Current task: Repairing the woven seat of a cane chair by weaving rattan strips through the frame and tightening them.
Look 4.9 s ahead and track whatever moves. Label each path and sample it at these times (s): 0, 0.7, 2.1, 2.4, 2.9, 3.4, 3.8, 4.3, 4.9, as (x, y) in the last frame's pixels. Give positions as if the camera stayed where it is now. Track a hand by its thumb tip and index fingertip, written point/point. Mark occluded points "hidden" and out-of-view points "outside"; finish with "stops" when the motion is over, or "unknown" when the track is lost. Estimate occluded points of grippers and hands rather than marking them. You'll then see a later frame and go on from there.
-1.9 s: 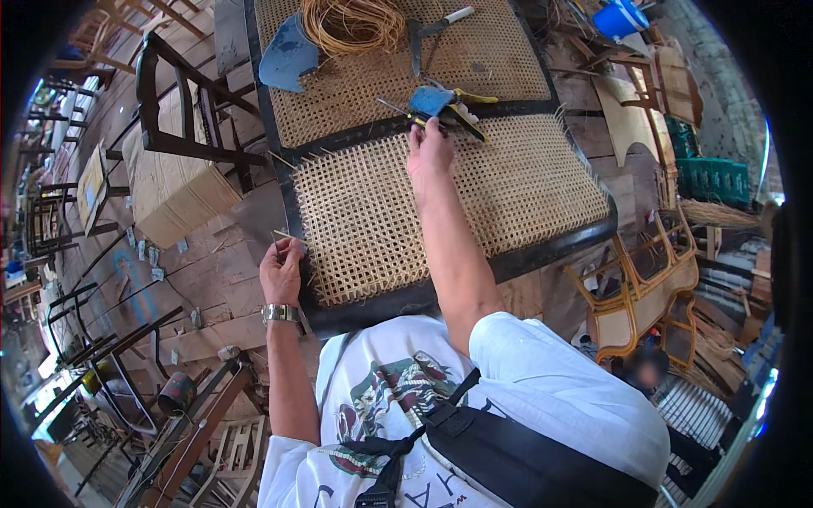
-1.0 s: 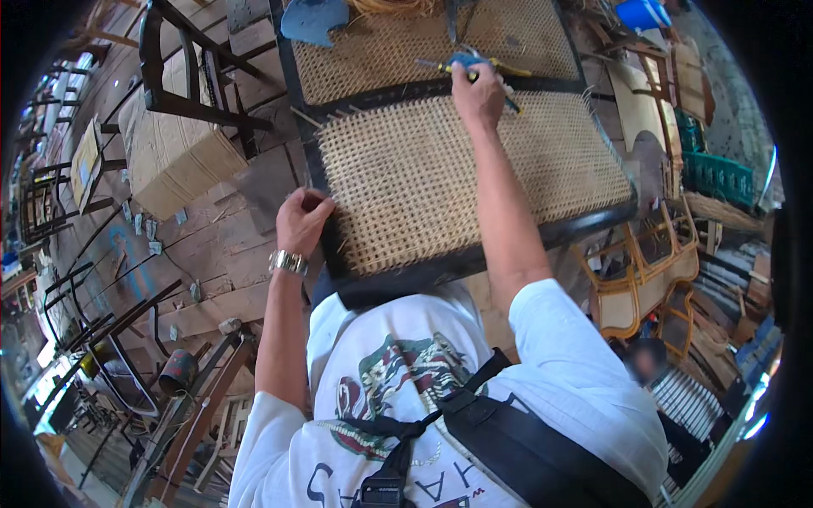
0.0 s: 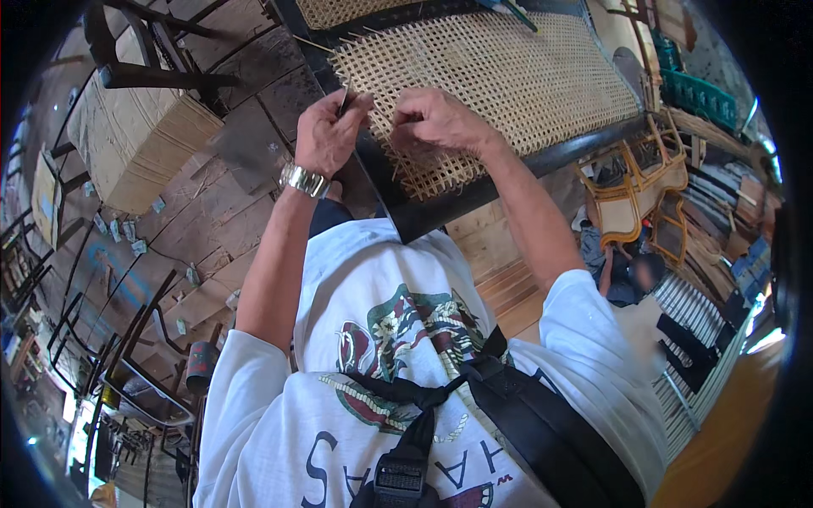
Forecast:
small metal knife: (346, 102) (384, 137) hidden hidden hidden hidden hidden hidden hidden
left hand: (366, 97)/(367, 107) (375, 136)/(367, 134) (379, 139)/(367, 126) (384, 143)/(369, 135) (383, 141)/(373, 141) (383, 129)/(358, 129) (293, 126)/(283, 133) (373, 134)/(358, 133) (382, 130)/(360, 139)
right hand: (402, 131)/(398, 123) (417, 124)/(427, 125) (416, 126)/(424, 123) (413, 128)/(421, 123) (421, 126)/(426, 121) (415, 139)/(420, 135) (386, 137)/(388, 120) (401, 124)/(413, 122) (394, 135)/(405, 127)

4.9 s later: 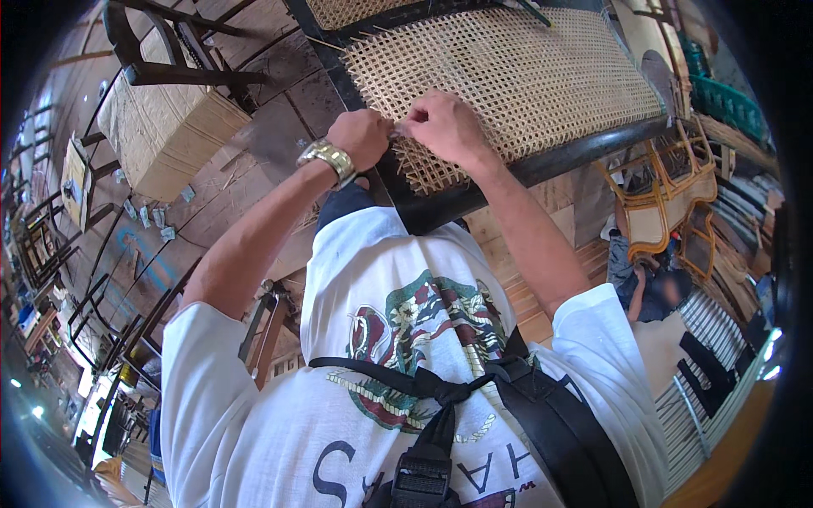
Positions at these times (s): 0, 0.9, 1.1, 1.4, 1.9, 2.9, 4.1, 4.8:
yellow and green handled cutting pliers: (537, 13) (537, 13) (537, 13) (537, 13) (537, 13) (537, 13) (519, 10) (564, 85)
left hand: (395, 126)/(374, 135) (358, 118)/(346, 116) (380, 126)/(367, 121) (375, 123)/(367, 117) (386, 130)/(369, 131) (367, 119)/(362, 118) (356, 122)/(345, 130) (359, 116)/(350, 122)
right hand: (406, 130)/(417, 123) (388, 119)/(393, 117) (392, 116)/(402, 112) (411, 119)/(416, 119) (411, 118)/(414, 122) (402, 122)/(406, 119) (514, 22)/outside (595, 87)/(548, 80)

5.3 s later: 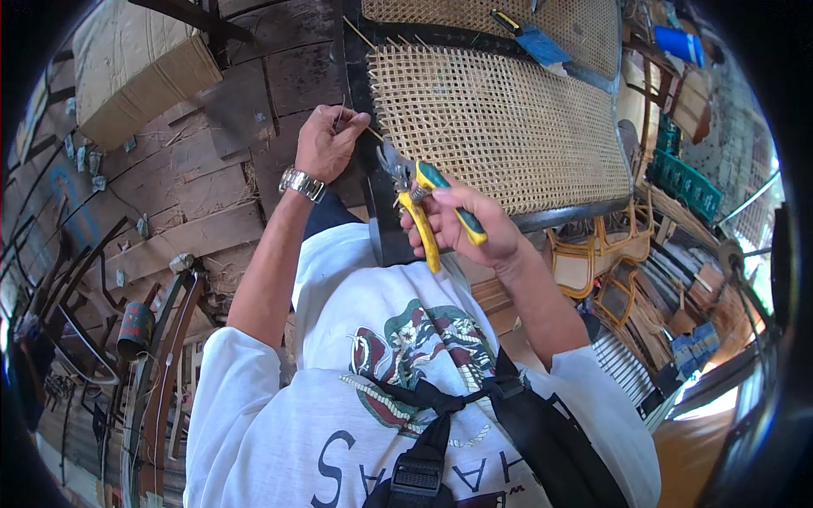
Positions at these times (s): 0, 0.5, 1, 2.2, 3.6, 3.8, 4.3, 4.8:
yellow and green handled cutting pliers: (413, 190) (404, 171) (406, 168) (490, 25) stops
small metal knife: (339, 122) (347, 118) (345, 118) hidden (302, 151) (344, 136) (330, 151) (330, 199)
left hand: (365, 119)/(354, 121) (370, 120)/(359, 121) (366, 117)/(355, 118) (379, 125)/(368, 128) (323, 139)/(323, 147) (380, 134)/(349, 135) (369, 151)/(328, 142) (347, 175)/(328, 191)
right hand: (438, 191)/(412, 194) (417, 174)/(403, 176) (422, 172)/(413, 173) (399, 148)/(402, 142) (393, 134)/(397, 115) (404, 132)/(410, 112) (559, 93)/(571, 87) outside

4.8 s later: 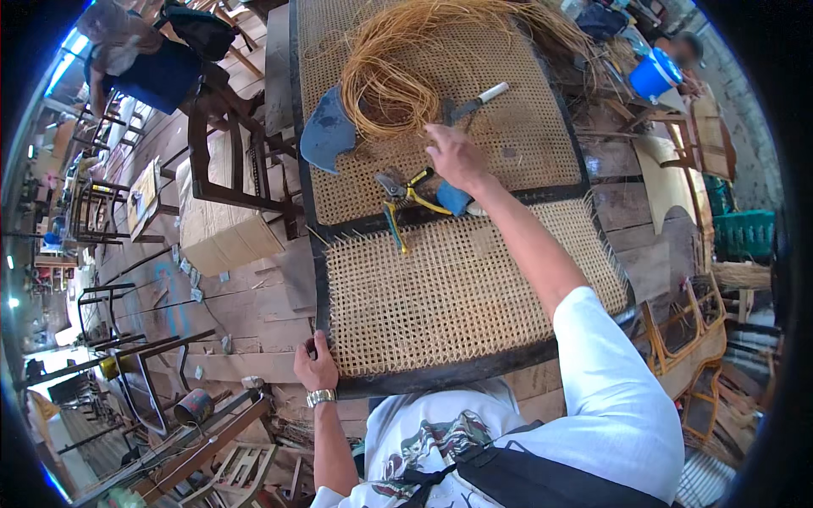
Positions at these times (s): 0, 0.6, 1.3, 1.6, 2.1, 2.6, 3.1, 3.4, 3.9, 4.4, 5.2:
bundle of rattan strips: (394, 70) (393, 70) (397, 83) (397, 95) (405, 110) (406, 107) (403, 107) (403, 111) stops
small metal knife: (311, 347) (323, 324) (346, 237) (357, 200) (375, 144) (377, 143) (377, 155) (378, 162) (372, 153) (372, 156) (364, 164)
left hand: (319, 332)/(315, 342) (334, 301)/(329, 305) (394, 112)/(383, 115) (402, 128)/(389, 133) (404, 137)/(403, 142) (407, 137)/(389, 122) (406, 139)/(402, 140) (407, 151)/(403, 150) (399, 143)/(401, 144) (394, 147)/(397, 147) (390, 147)/(390, 148)
right hand: (428, 151)/(431, 130) (402, 130)/(396, 122) (417, 157)/(408, 152) (412, 172)/(404, 165) (420, 160)/(413, 149) (430, 159)/(420, 150) (425, 166)/(416, 160) (424, 167)/(413, 162) (428, 161)/(415, 155) (423, 164)/(412, 159) (420, 167)/(409, 160)

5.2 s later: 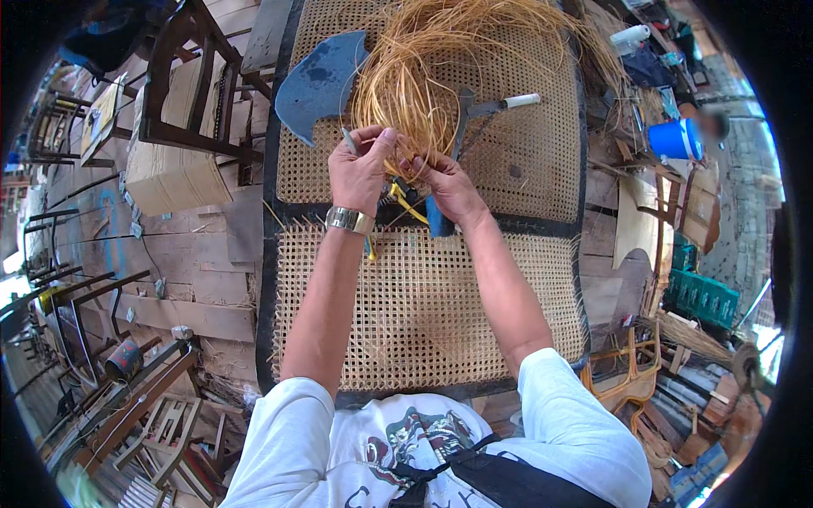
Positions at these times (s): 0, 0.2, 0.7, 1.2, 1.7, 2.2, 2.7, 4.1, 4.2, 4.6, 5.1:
bundle of rattan strips: (406, 84) (407, 86) (393, 72) (401, 64) (420, 61) hidden hidden hidden hidden hidden hidden
long single rattan strip: hidden hidden (279, 138) (249, 361) (346, 349) (297, 414) (341, 402) (335, 414) (339, 428) (329, 421) (320, 422)
small metal knife: (349, 142) (353, 144) (271, 242) (275, 325) (282, 382) (289, 420) hidden hidden hidden (323, 436) (269, 418)
left hand: (389, 131)/(387, 131) (390, 131)/(388, 132) (260, 192)/(273, 202) (238, 456)/(233, 455) (289, 434)/(279, 433) (302, 433)/(303, 425) (233, 387)/(225, 385) (240, 377)/(225, 371) (225, 376)/(206, 373) (338, 426)/(347, 421) (265, 397)/(267, 395)
right hand: (416, 163)/(404, 148) (421, 161)/(408, 147) (393, 148)/(391, 142) (410, 103)/(406, 95) (450, 105)/(444, 74) (306, 444)/(303, 426) (493, 397)/(500, 397) (425, 440)/(425, 438) (414, 438)/(413, 435) (357, 439)/(350, 434) (389, 444)/(386, 442)

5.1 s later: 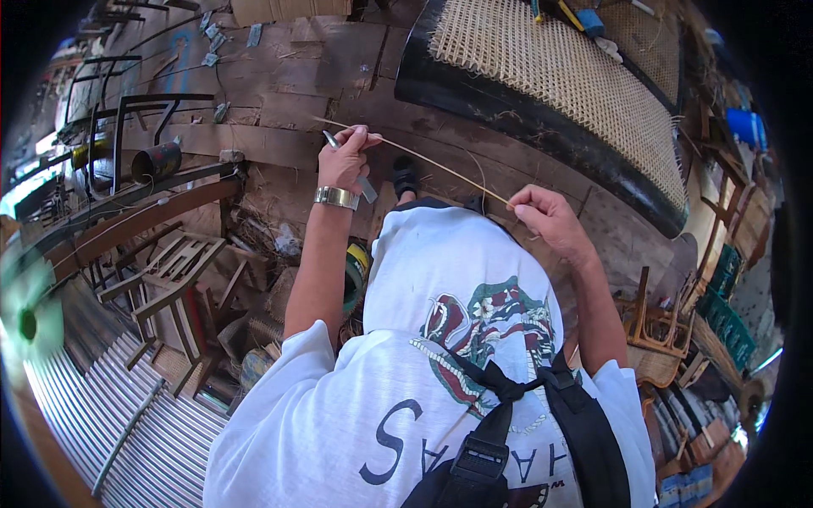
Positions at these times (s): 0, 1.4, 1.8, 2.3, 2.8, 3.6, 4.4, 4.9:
long single rattan strip: (432, 163) (441, 163) (409, 169) (415, 160) (423, 156) (395, 149) (405, 155) (409, 155)
small metal knife: (349, 165) (396, 184) (348, 170) (342, 167) (335, 160) (337, 171) (338, 163) (340, 159)
left hand: (362, 127)/(364, 130) (424, 159)/(430, 172) (367, 137)/(372, 141) (344, 122)/(349, 132) (344, 117)/(350, 121) (351, 129)/(353, 135) (330, 123)/(344, 121) (346, 121)/(349, 130)
right hand: (518, 209)/(511, 209) (463, 181)/(458, 180) (458, 193)/(456, 192) (493, 204)/(492, 204) (520, 208)/(518, 210) (437, 170)/(433, 168) (468, 180)/(468, 181) (469, 180)/(469, 180)

